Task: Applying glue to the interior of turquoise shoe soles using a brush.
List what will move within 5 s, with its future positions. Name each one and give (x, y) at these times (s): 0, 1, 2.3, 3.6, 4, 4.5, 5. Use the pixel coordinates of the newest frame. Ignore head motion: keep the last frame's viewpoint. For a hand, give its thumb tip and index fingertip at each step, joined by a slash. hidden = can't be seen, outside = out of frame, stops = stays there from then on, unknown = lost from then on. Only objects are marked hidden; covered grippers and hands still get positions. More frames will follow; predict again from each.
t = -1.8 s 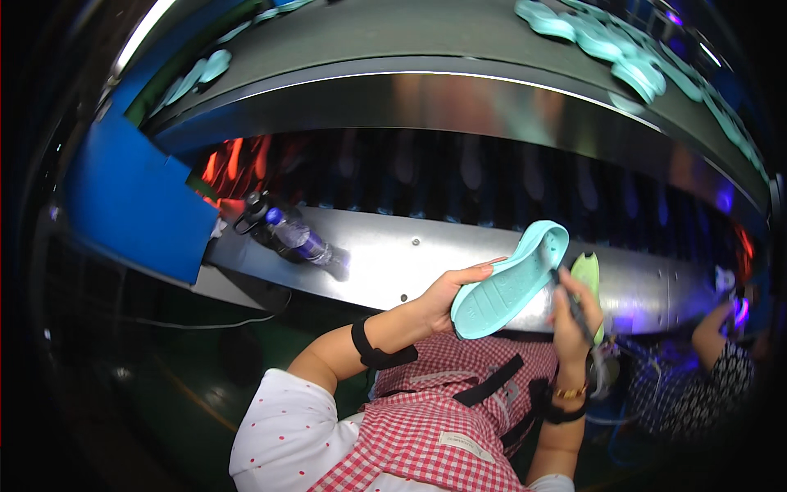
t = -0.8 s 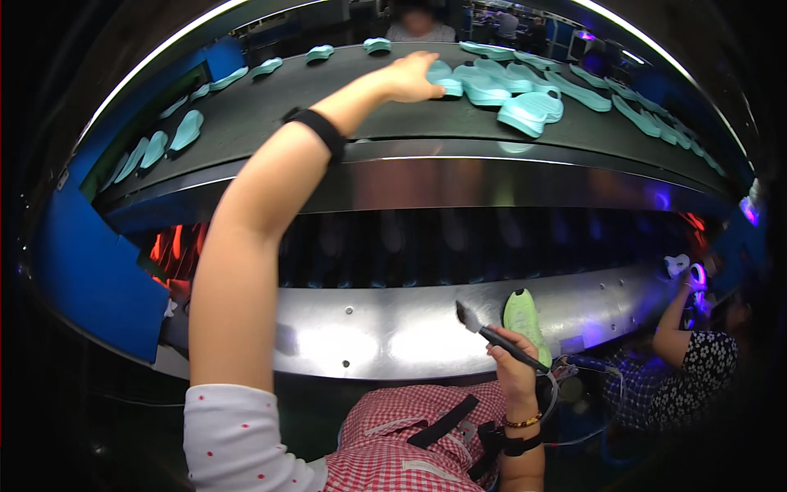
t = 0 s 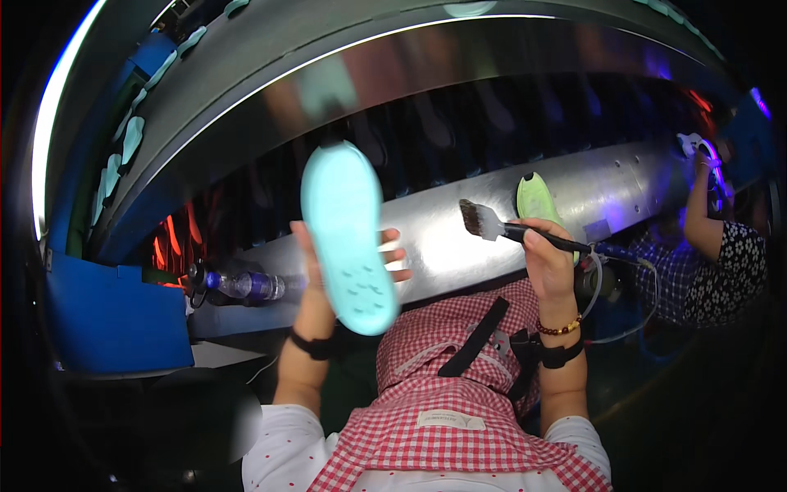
black-handled glue brush: (523, 234) (467, 258) (466, 307) (478, 305) (469, 343) (464, 322) (454, 311)
turquoise shoe sole: (348, 236) (430, 267) (419, 206) (389, 260) (383, 256) (359, 234) (389, 211)
left hand: (299, 221)/(364, 202) (371, 234)/(438, 222) (367, 239)/(416, 222) (330, 222)/(408, 210) (324, 233)/(395, 208) (287, 233)/(363, 186) (341, 241)/(392, 208)
right hand: (528, 235)/(522, 219) (452, 272)/(448, 255) (462, 315)/(454, 297) (472, 317)/(466, 297) (454, 336)/(448, 326) (461, 328)/(452, 310) (451, 315)/(445, 296)

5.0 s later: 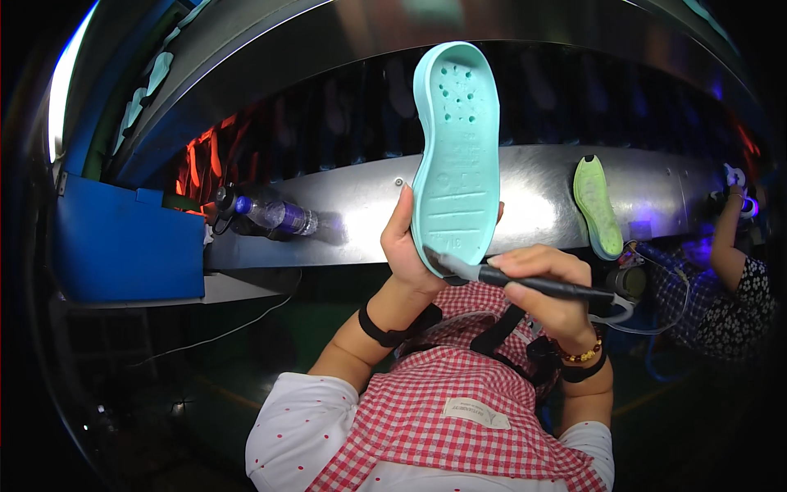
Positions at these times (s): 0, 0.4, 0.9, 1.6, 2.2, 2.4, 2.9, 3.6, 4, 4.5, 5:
black-handled glue brush: (516, 280) (533, 262) (529, 287) (555, 261) (596, 194) (573, 187) (573, 207) (563, 220) (517, 210) (524, 246) (539, 254)
turquoise shoe sole: (456, 160) (470, 132) (517, 187) (478, 206) (321, 79) (205, 27) (177, 47) stops
turquoise shoe sole: hidden hidden hidden hidden outside outside outside (486, 237) (495, 232) (483, 229) (440, 176)
left hand: (400, 184)/(460, 157) (393, 166)/(460, 141) (451, 161)/(499, 173) (452, 184)/(480, 194) (240, 113)/(312, 80) (157, 75)/(189, 28) outside (444, 194)/(509, 206) (448, 198)/(499, 197) (426, 185)/(493, 173) (361, 166)/(446, 135)
right hand: (511, 284)/(509, 262) (526, 280)/(521, 257) (522, 298)/(515, 284) (546, 282)/(535, 261) (601, 212)/(593, 187) (583, 193)/(574, 174) (566, 216)/(569, 193) (571, 228)/(568, 208) (507, 213)/(507, 194) (509, 258)/(504, 235) (528, 270)/(522, 245)

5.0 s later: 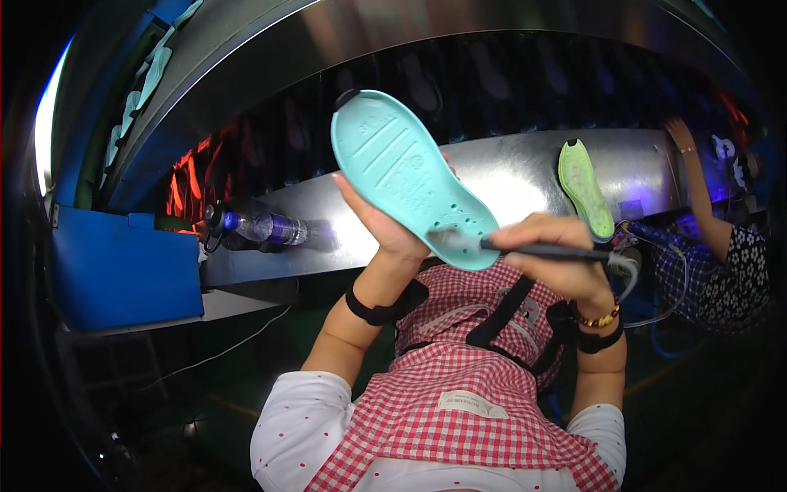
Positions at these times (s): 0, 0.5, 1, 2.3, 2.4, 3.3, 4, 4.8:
black-handled glue brush: (519, 247) (504, 262) (522, 277) (510, 295) (526, 248) (539, 240) (511, 246) (529, 282)
turquoise shoe sole: (412, 180) (442, 155) (503, 214) (430, 205) (437, 211) (412, 163) (440, 139) (501, 204)
left hand: (336, 177)/(417, 137) (396, 190)/(454, 172) (460, 198)/(495, 200) (371, 175)/(436, 162) (374, 176)/(445, 160) (326, 152)/(425, 111) (387, 163)/(450, 140) (465, 182)/(494, 192)
right hand: (509, 264)/(500, 240) (497, 276)/(488, 256) (519, 292)/(509, 275) (502, 297)/(493, 284) (515, 260)/(505, 239) (532, 252)/(525, 227) (505, 255)/(500, 234) (526, 288)/(512, 278)

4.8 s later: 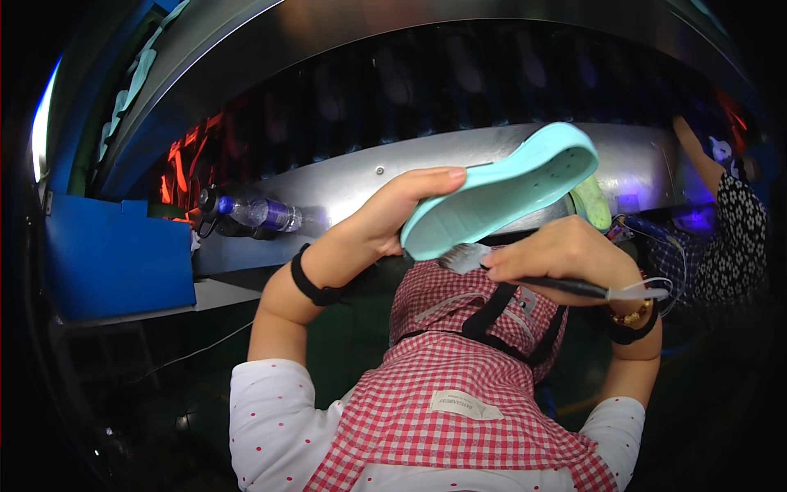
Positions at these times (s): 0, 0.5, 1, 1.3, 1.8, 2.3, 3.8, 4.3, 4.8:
black-handled glue brush: (526, 276) (547, 248) (570, 159) (578, 190) (544, 170) (562, 169) (576, 178) (549, 183) (529, 192)
turquoise shoe sole: (498, 194) (474, 205) (492, 184) (306, 69) (160, 43) stops
turquoise shoe sole: hidden hidden hidden outside outside outside (442, 205) (443, 187) (475, 184)
left hand: (462, 172)/(491, 181) (446, 191)/(464, 194) (453, 180)/(484, 169) (222, 116)/(288, 66) outside outside (431, 203)/(452, 196) (435, 185)/(452, 177) (431, 159)/(472, 153)
right hand: (523, 282)/(509, 271) (547, 258)/(530, 245) (563, 166)/(560, 146) (587, 206)/(582, 175) (547, 177)/(537, 160) (564, 173)/(556, 161) (570, 179)/(567, 165) (546, 182)/(540, 170) (520, 197)/(515, 179)

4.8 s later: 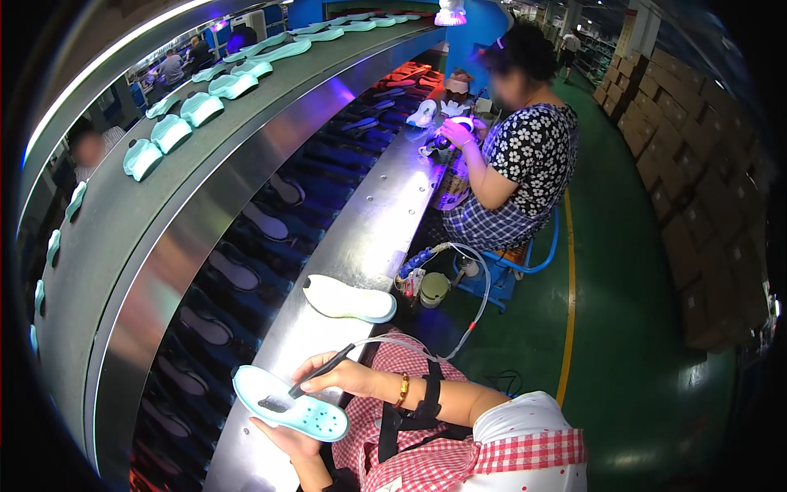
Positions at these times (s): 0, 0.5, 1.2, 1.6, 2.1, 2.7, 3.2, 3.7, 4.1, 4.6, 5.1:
black-handled glue brush: (310, 378) (318, 382) (308, 422) (314, 417) (287, 382) (304, 395) (310, 407) (307, 404) (317, 411) (351, 419) (338, 414)
turquoise shoe sole: (289, 403) (295, 397) (278, 406) (291, 408) (282, 403) (274, 403) (225, 423) (214, 425) (261, 375) (300, 413) (269, 427)
left hand: (253, 417)/(268, 387) (252, 408)/(272, 375) (244, 416)/(263, 383) (249, 421)/(267, 386) (237, 417)/(258, 384) (228, 421)/(249, 380) (200, 455)/(208, 396) (192, 460)/(202, 395) (240, 427)/(259, 394) (267, 426)/(291, 408) (220, 445)/(252, 429)
right hand: (307, 388)/(295, 381) (319, 392)/(305, 387) (300, 423)/(287, 418) (309, 431)/(294, 425) (287, 402)/(277, 396) (305, 407)/(291, 400) (317, 419)/(302, 414) (316, 411)/(301, 406) (333, 429)/(312, 424) (353, 427)/(333, 433) (347, 423)/(328, 421)

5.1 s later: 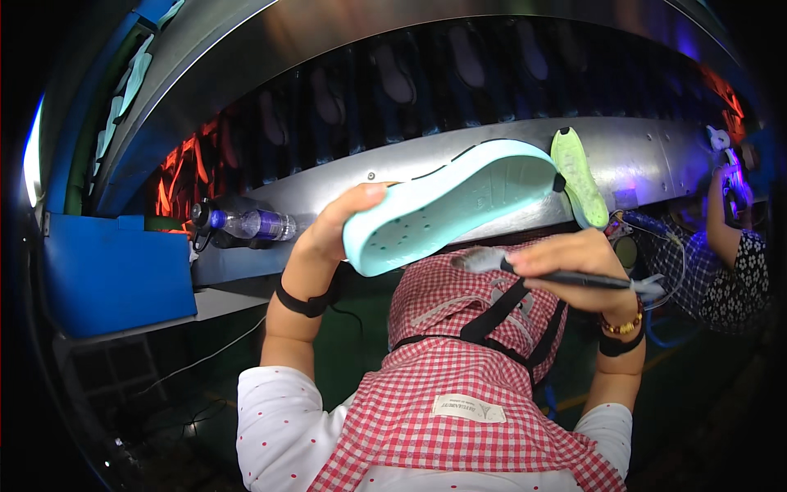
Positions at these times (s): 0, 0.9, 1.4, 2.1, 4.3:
black-handled glue brush: (541, 271) (489, 282) (512, 251) (496, 250) (587, 196)
turquoise shoe sole: (451, 208) (417, 201) (395, 168) (422, 127) (224, 52)
left hand: (372, 176)/(423, 191) (344, 172)/(439, 141) (322, 159)/(403, 116) (360, 168)/(432, 133) (169, 98)/(230, 43)
right hand: (532, 285)/(525, 267) (475, 282)/(467, 262) (510, 267)/(501, 245) (492, 264)/(488, 240) (593, 200)/(582, 182)

